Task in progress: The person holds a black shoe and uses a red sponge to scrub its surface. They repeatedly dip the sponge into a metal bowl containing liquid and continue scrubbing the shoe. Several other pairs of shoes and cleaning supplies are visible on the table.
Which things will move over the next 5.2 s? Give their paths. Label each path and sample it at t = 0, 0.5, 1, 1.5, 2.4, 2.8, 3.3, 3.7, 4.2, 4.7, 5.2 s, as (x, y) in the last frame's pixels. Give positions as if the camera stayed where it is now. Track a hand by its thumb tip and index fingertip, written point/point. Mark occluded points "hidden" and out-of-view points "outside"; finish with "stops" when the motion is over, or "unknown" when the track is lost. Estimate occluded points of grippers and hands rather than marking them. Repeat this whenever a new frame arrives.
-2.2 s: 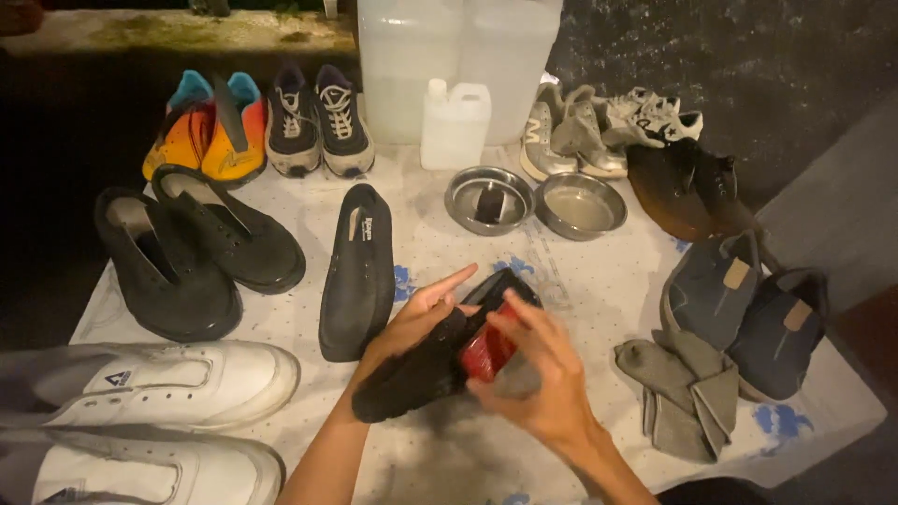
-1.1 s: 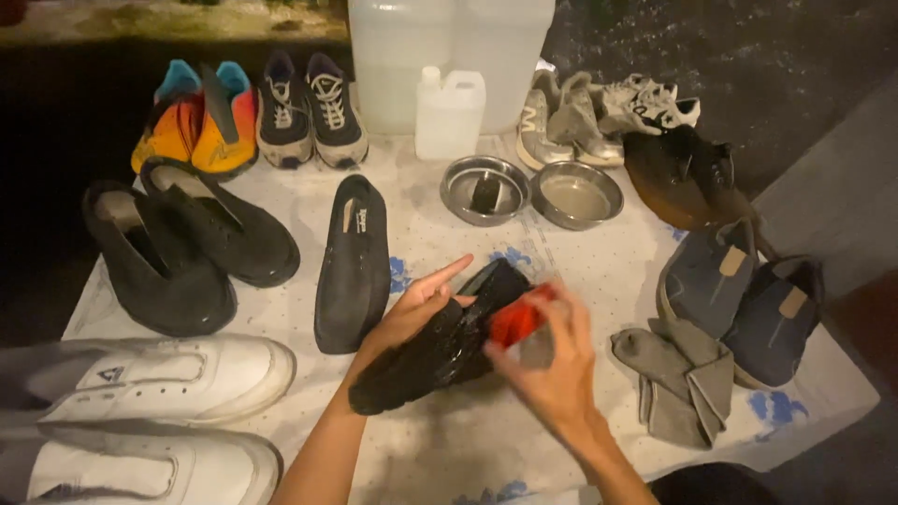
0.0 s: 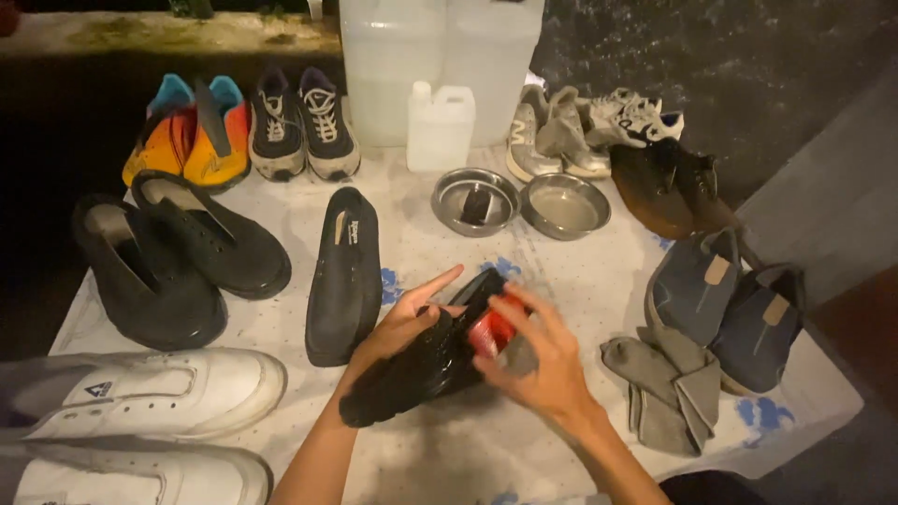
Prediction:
red scrubbing sponge: (495, 325) (475, 327) (497, 293) (488, 309) (510, 273) (495, 308) (510, 292) (483, 327) (510, 301) (497, 321) (508, 305)
right hand: (475, 358)/(494, 301) (460, 363)/(467, 306) (485, 318)/(500, 271) (475, 332)/(484, 279) (497, 293)/(509, 255) (475, 338)/(482, 284) (495, 313)/(508, 269) (461, 369)/(469, 304) (489, 323)/(512, 275) (470, 354)/(486, 296) (485, 334)/(497, 280)

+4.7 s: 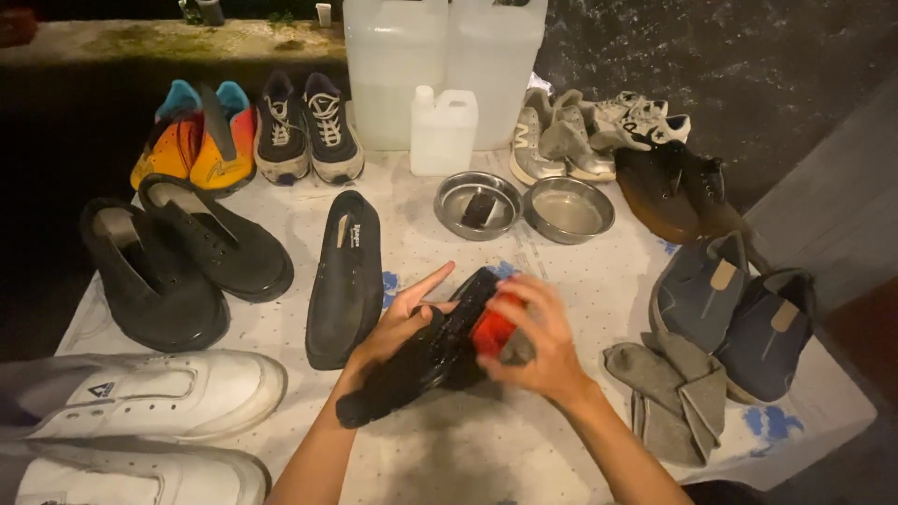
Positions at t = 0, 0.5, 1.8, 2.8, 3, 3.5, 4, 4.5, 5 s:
red scrubbing sponge: (495, 327) (506, 311) (528, 278) (506, 283) (503, 289) (501, 280) (492, 269) (484, 285) (484, 296)
left hand: (427, 307)/(449, 259) (424, 309)/(449, 263) (423, 310)/(448, 260) (431, 322)/(453, 256) (434, 325)/(455, 257) (432, 322)/(452, 259) (436, 330)/(455, 262) (428, 319)/(449, 258) (419, 318)/(450, 255)
right hand: (468, 360)/(484, 301) (483, 340)/(495, 285) (515, 293)/(530, 259) (495, 301)/(497, 259) (497, 307)/(493, 263) (491, 301)/(498, 260) (482, 293)/(493, 255) (472, 308)/(480, 268) (469, 326)/(481, 276)

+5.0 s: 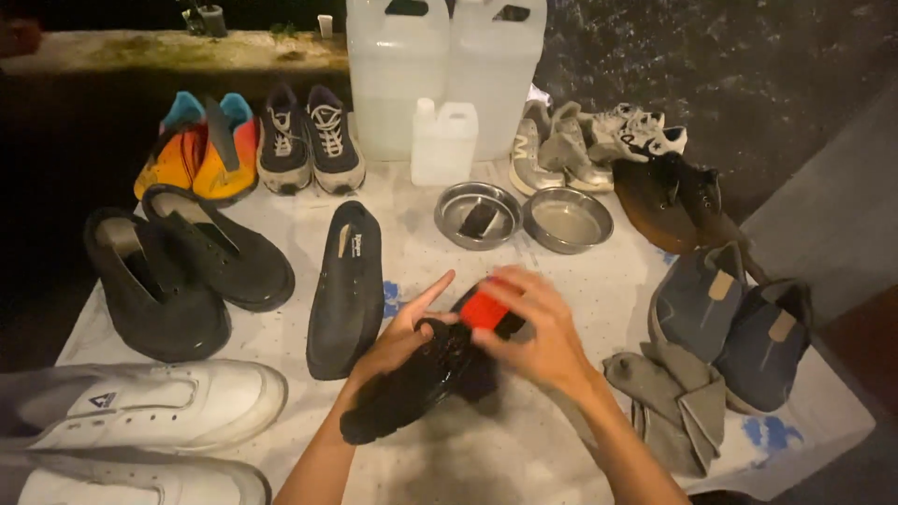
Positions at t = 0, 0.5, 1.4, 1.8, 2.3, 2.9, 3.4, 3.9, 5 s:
red scrubbing sponge: (485, 307) (488, 309) (500, 269) (501, 270) (519, 280) (530, 289) (525, 281) (513, 277) (523, 290)
left hand: (421, 329)/(451, 266) (428, 331)/(450, 269) (435, 331)/(452, 266) (448, 338)/(454, 268) stops
right hand: (471, 337)/(482, 287) (477, 332)/(479, 284) (498, 275)/(491, 258) (505, 275)/(493, 261) (515, 297)/(512, 267) (546, 290)/(514, 264) (545, 272)/(509, 261) (523, 266)/(496, 255) (514, 316)/(512, 275)

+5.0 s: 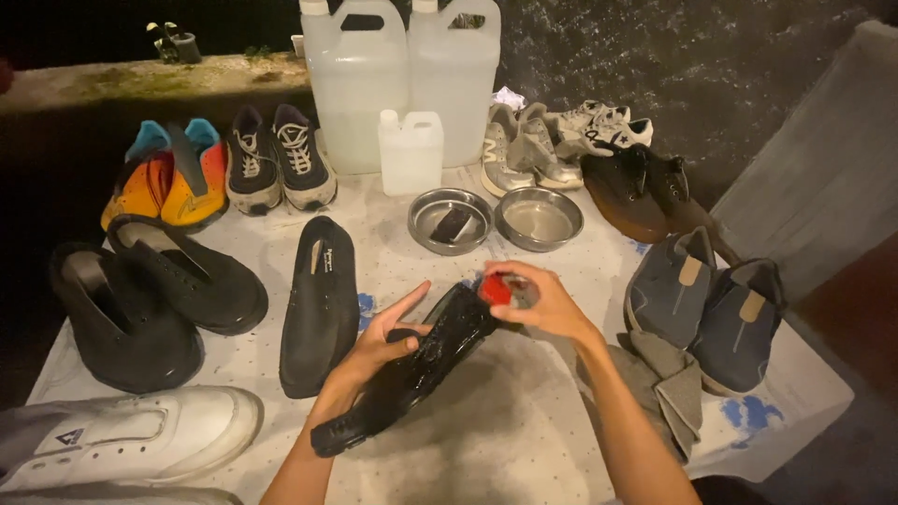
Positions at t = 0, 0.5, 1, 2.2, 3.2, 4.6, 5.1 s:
black shoe: (408, 372) (406, 376) (405, 377) (398, 380) stops
red scrubbing sponge: (495, 290) (494, 299) (467, 342) (467, 340) (464, 352) (455, 343) (433, 354)
left hand: (419, 343)/(423, 279) (423, 343)/(428, 280) (418, 334)/(432, 287) (417, 333)/(435, 285) (401, 334)/(430, 286) (404, 336)/(432, 289) (403, 328)/(431, 287)
right hand: (488, 317)/(484, 276) (476, 328)/(490, 276) (448, 380)/(467, 321) (449, 367)/(466, 317) (446, 389)/(463, 331) (439, 377)/(450, 324) (417, 400)/(422, 335)

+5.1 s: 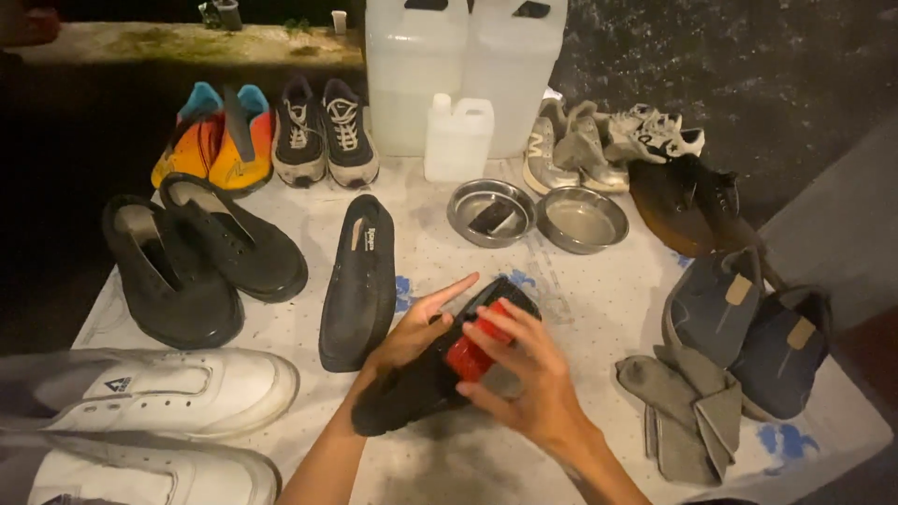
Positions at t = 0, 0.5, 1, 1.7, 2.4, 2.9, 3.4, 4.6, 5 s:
red scrubbing sponge: (478, 345) (490, 328) (492, 325) (511, 312) (511, 317) (509, 341) (513, 331) (527, 276) (513, 292)
left hand: (451, 315)/(475, 278) (451, 312)/(477, 277) (453, 307)/(474, 276) (453, 306)/(473, 275) (453, 306)/(470, 271) (456, 303)/(472, 271) (452, 297)/(471, 265) (449, 310)/(462, 267) (451, 314)/(463, 268)
right hand: (458, 389)/(471, 324) (476, 358)/(492, 309) (478, 360)/(487, 309) (496, 335)/(511, 284) (492, 335)/(511, 290) (490, 366)/(509, 319) (487, 357)/(508, 305) (515, 293)/(529, 261) (509, 300)/(508, 270)

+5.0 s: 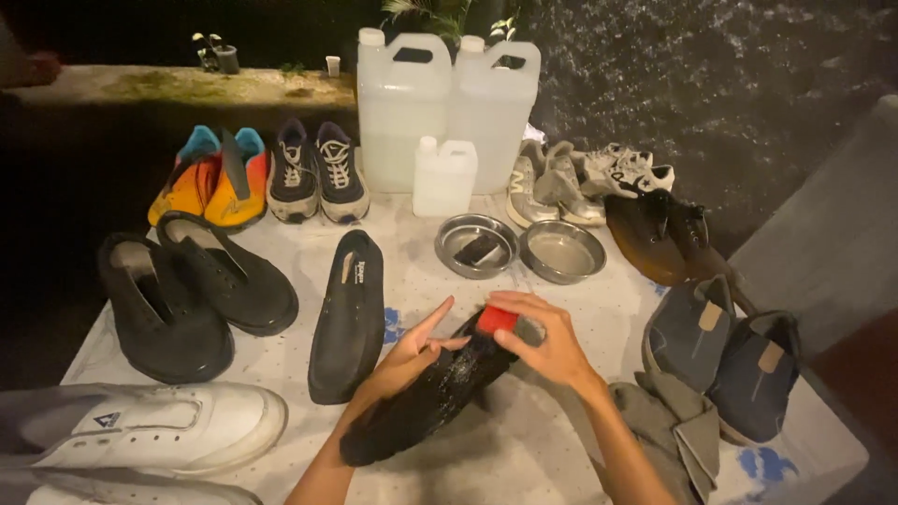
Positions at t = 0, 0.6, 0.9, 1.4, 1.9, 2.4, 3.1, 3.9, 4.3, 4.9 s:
red scrubbing sponge: (495, 321) (490, 328) (501, 305) (512, 306) (517, 311) (520, 309) (525, 324) (511, 339) (497, 346) (514, 318)
right hand: (492, 329)/(491, 300) (482, 346)/(480, 311) (494, 317)/(496, 293) (508, 317)/(504, 295) (521, 313)/(502, 291) (515, 320)/(508, 295) (507, 352)/(520, 307) (490, 364)/(511, 312) (475, 378)/(490, 318) (500, 338)/(511, 300)

